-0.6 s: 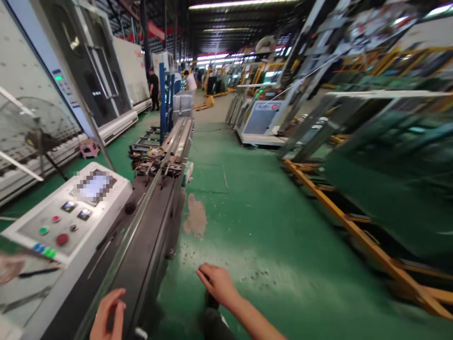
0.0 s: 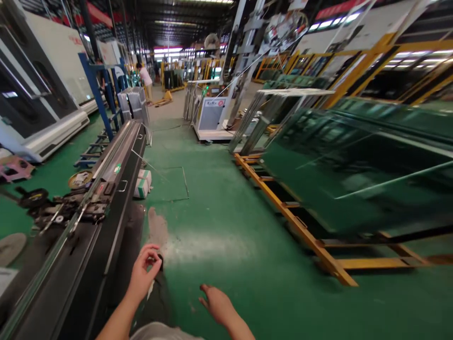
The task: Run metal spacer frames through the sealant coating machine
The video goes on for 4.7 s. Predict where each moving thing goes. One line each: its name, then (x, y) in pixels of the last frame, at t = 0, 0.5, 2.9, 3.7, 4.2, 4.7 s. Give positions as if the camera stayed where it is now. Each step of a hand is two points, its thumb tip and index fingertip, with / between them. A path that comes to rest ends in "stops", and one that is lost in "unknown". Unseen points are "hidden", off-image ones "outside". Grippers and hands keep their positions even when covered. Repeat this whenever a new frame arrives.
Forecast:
rectangular metal spacer frame: hidden (131, 114) (133, 99) (125, 111) (121, 109) (112, 120)
left hand: (158, 258)/(157, 261) (151, 157)/(150, 161) unknown
right hand: (203, 298)/(200, 289) (177, 179)/(176, 179) (135, 133)/(135, 133) (128, 129)/(127, 129) (128, 131)/(130, 130) (124, 138)/(127, 138)

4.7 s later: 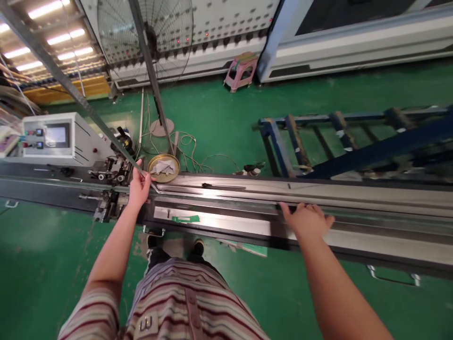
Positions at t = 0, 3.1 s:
rectangular metal spacer frame: (234, 197) (36, 192)
left hand: (149, 176)/(139, 161) (17, 231)/(18, 227)
right hand: (284, 204)/(298, 209) (50, 186)/(51, 190)

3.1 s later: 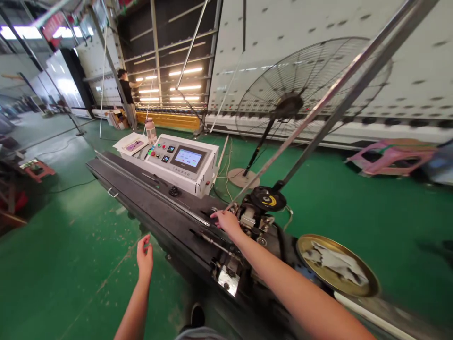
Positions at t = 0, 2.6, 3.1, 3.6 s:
rectangular metal spacer frame: (191, 210) (361, 295) (304, 260) (230, 221)
left hand: (152, 243)/(149, 236) (250, 216)/(252, 203) unknown
right hand: (217, 215)/(212, 218) outside outside (314, 258)/(303, 258)

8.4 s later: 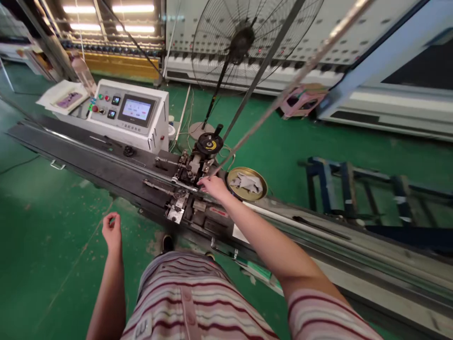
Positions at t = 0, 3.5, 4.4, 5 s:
rectangular metal spacer frame: (159, 172) (192, 176) (179, 254) (164, 334)
right hand: (202, 181)/(197, 184) (256, 189)/(250, 191) unknown

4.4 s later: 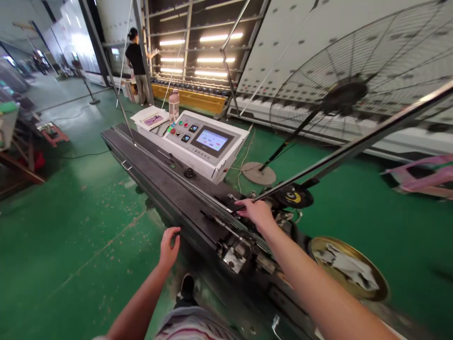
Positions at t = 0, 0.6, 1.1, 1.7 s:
rectangular metal spacer frame: (257, 317) outside outside hidden
left hand: (178, 237)/(180, 230) outside unknown

